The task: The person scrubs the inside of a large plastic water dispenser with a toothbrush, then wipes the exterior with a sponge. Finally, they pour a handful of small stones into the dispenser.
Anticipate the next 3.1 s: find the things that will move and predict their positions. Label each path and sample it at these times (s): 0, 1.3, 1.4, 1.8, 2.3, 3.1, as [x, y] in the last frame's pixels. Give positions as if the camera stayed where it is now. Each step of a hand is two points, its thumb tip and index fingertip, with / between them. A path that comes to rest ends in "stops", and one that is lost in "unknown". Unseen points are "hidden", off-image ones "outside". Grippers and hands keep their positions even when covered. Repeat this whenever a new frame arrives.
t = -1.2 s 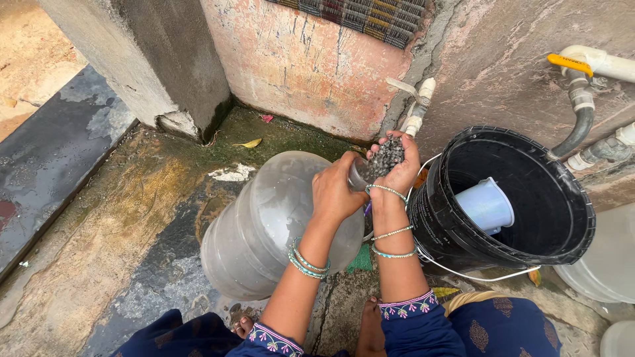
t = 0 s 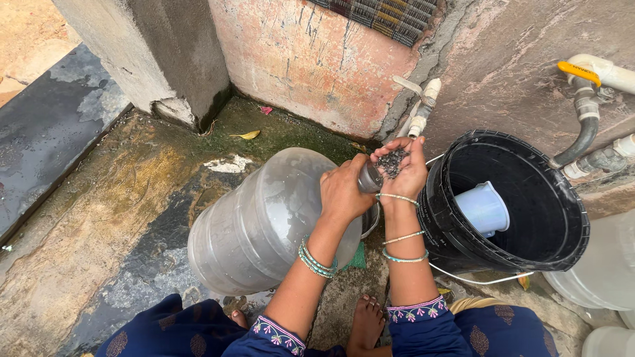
large translucent plastic water jug: [273, 223] [270, 217] [272, 219] [271, 221] [255, 211] [240, 211]
handful of small gray stones: [392, 162] [409, 159] [391, 164] [391, 165] hidden hidden
left hand: [375, 194]/[366, 161] [361, 205]/[356, 171] [367, 203]/[361, 170] [367, 199]/[362, 163] [303, 203]/[296, 162] [285, 208]/[279, 170]
right hand: [424, 138]/[397, 147] [437, 151]/[408, 152] [422, 151]/[389, 152] [427, 152]/[395, 152] [331, 201]/[334, 199] [319, 227]/[319, 220]

